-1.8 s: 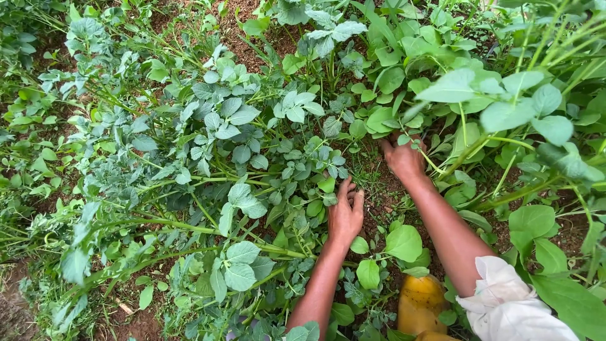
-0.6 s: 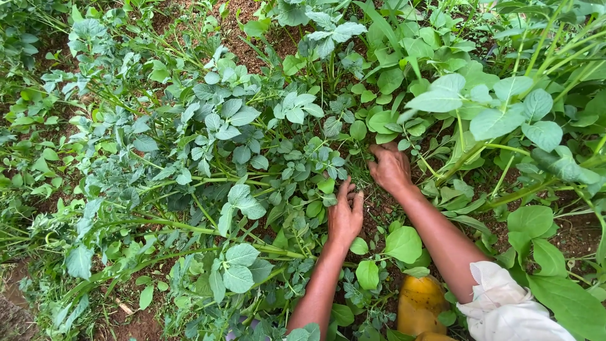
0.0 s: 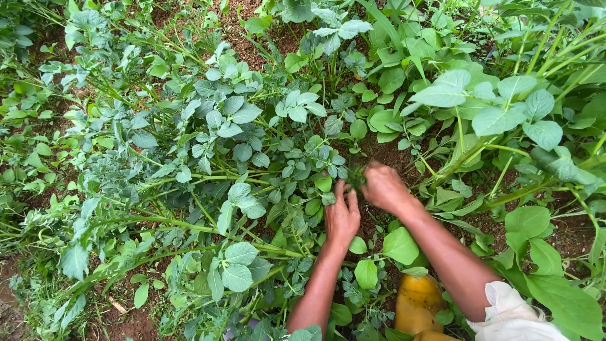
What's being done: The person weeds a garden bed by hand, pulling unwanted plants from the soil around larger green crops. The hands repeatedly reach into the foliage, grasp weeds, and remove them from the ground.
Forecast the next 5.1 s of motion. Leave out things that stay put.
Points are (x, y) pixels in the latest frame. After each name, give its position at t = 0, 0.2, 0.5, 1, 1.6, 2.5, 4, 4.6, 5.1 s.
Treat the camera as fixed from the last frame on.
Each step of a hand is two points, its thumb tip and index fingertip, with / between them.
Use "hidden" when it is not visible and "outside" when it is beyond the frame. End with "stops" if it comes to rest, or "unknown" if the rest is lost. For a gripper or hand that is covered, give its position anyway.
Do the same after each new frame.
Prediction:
left hand: (354, 196)/(345, 183) (351, 192)/(351, 180) (357, 191)/(358, 173) (366, 206)/(361, 186) (368, 207)/(363, 187) (368, 211)/(366, 195) (363, 208)/(362, 189) (367, 209)/(361, 190) (368, 195)/(371, 178)
right hand: (367, 189)/(365, 185) (363, 204)/(358, 195) (371, 190)/(362, 178) (359, 166)/(354, 159) (353, 154)/(352, 153) (344, 169)/(345, 166) (369, 186)/(369, 189) (368, 158)/(369, 153) (367, 159)/(372, 157)

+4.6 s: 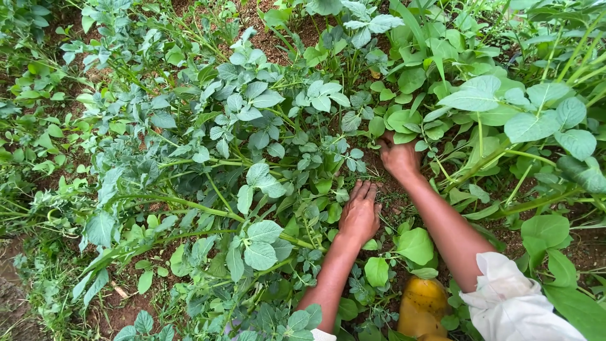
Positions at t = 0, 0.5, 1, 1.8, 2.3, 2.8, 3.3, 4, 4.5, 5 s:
left hand: (379, 208)/(374, 189) (382, 193)/(385, 177) (366, 180)/(367, 139) (357, 189)/(363, 193) (359, 187)/(362, 193) (358, 186)/(360, 193) (358, 184)/(360, 193) (354, 190)/(358, 182) (352, 191)/(357, 182) (352, 188)/(360, 158)
right hand: (381, 157)/(383, 153) (380, 158)/(385, 156) (393, 134)/(391, 135) (373, 143)/(374, 135) (373, 140)/(377, 132) (382, 159)/(382, 155) (369, 143)/(372, 135) (359, 138)/(357, 131) (363, 149)/(355, 144) (376, 191)/(375, 181)

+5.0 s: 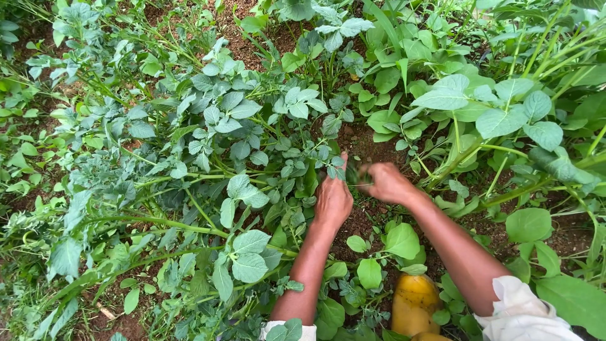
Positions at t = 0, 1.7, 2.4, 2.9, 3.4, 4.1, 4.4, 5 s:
left hand: (337, 191)/(343, 160) (380, 157)/(380, 136) (380, 156)/(381, 136) (380, 154)/(381, 135) (372, 155)/(373, 143) (385, 149)/(378, 138) stops
right hand: (360, 192)/(359, 182) (392, 132)/(393, 132) (397, 123)/(400, 117) (399, 109)/(392, 116) (385, 156)/(386, 158) (393, 139)/(389, 137) (409, 122)/(413, 116) (409, 117)/(416, 109)

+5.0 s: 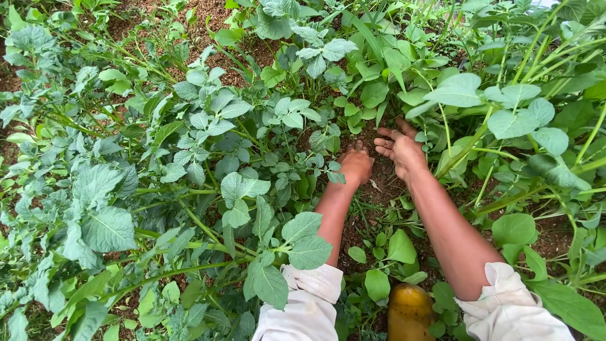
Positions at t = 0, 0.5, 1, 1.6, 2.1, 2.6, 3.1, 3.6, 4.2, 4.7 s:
long-bladed grass weed: (381, 52) (381, 52) (381, 52) (381, 52) (381, 52) (381, 52) (381, 52) (404, 58) (403, 71) (407, 55)
right hand: (394, 133)/(400, 123) (401, 126)/(389, 125) (404, 120)/(401, 107) (403, 124)/(403, 107) (415, 93)/(425, 75) (426, 85)/(436, 92) (401, 111)/(397, 106) (395, 114)/(395, 107) (396, 115)/(402, 123) (396, 108)/(394, 115)

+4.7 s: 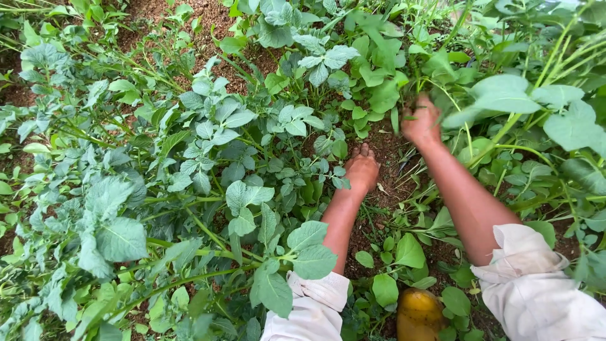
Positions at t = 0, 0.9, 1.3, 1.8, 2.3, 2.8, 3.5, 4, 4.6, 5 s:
long-bladed grass weed: (407, 64) (385, 97) (392, 98) (416, 75) (406, 83) (402, 75) (394, 113) (336, 146) (339, 119) (339, 119)
left hand: (383, 165)/(373, 153) (383, 163)/(373, 152) (384, 164)/(373, 153) (383, 164)/(373, 153) (384, 166)/(373, 155) (383, 166)/(373, 154) (361, 163)/(362, 152) (333, 151)/(322, 136) (383, 152)/(388, 138) (373, 155)/(376, 132)
right hand: (401, 109)/(399, 117) (398, 125)/(395, 122) (400, 134)/(398, 126) (401, 113)/(401, 108) (379, 129)/(386, 114) (383, 123)/(384, 111) (377, 162)/(376, 154) (370, 207)/(369, 194) (374, 210)/(381, 205) (394, 111)/(393, 108)

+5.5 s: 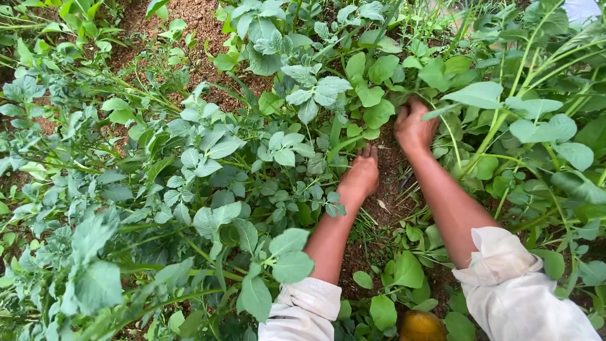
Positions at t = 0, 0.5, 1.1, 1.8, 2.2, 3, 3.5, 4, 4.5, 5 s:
round-leaved light green weed: (377, 115) (377, 115) (377, 115) (377, 115) (377, 115) (377, 115) (377, 115) (377, 115) (370, 98) (370, 97)
left hand: (370, 178)/(371, 151) (371, 176)/(373, 150) (370, 177)/(373, 149) (371, 178)/(374, 149) (370, 177)/(374, 150) (370, 179)/(374, 150) (367, 181)/(373, 150) (374, 159)/(380, 144) (360, 144)/(355, 120) (359, 147)/(355, 122)
right hand: (401, 111)/(401, 110) (404, 108)/(404, 112) (412, 100)/(410, 105) (414, 89)/(412, 96) (397, 100)/(403, 92) (391, 123)/(391, 118) (390, 112)/(395, 118) (388, 116)/(391, 122) (372, 118)/(379, 113) (371, 115)/(380, 113)

